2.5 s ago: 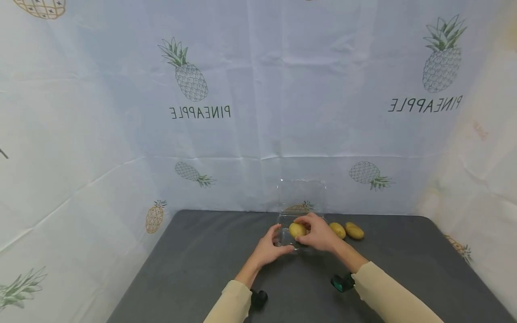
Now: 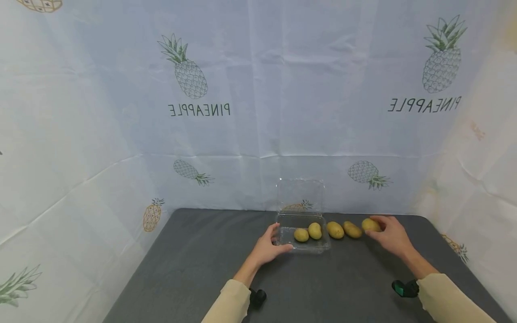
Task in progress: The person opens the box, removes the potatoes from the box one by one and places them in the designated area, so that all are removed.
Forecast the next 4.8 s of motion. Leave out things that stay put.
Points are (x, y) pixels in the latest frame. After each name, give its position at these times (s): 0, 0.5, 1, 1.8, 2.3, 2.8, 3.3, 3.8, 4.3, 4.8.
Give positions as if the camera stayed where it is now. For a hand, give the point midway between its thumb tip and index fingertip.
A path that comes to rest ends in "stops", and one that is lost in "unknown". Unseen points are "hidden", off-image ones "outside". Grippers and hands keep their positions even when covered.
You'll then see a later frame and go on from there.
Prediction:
right hand: (371, 228) (372, 232) (373, 231) (353, 225) (338, 225) (324, 223) (311, 227) (302, 233) (298, 234) (293, 235)

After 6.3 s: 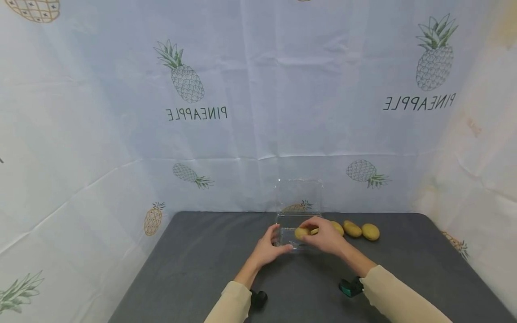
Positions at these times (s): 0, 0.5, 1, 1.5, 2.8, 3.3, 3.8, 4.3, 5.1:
yellow potato: (302, 234) (319, 238) (338, 239) (347, 243) (350, 249) stops
right hand: (301, 235) (319, 239) (339, 239) (348, 245) (338, 236) (327, 230) (320, 229) (315, 231) (311, 235)

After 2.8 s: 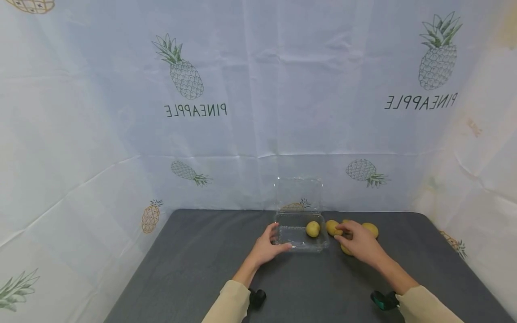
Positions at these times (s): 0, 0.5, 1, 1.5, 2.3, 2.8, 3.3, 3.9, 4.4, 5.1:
yellow potato: (313, 230) (313, 230) (313, 230) (313, 230) (310, 233) (310, 234) (311, 232) (315, 226) (326, 226) (349, 232)
right hand: (337, 235) (327, 230) (319, 228) (314, 230) (310, 234) (309, 236) (311, 234) (315, 228) (327, 228) (349, 233)

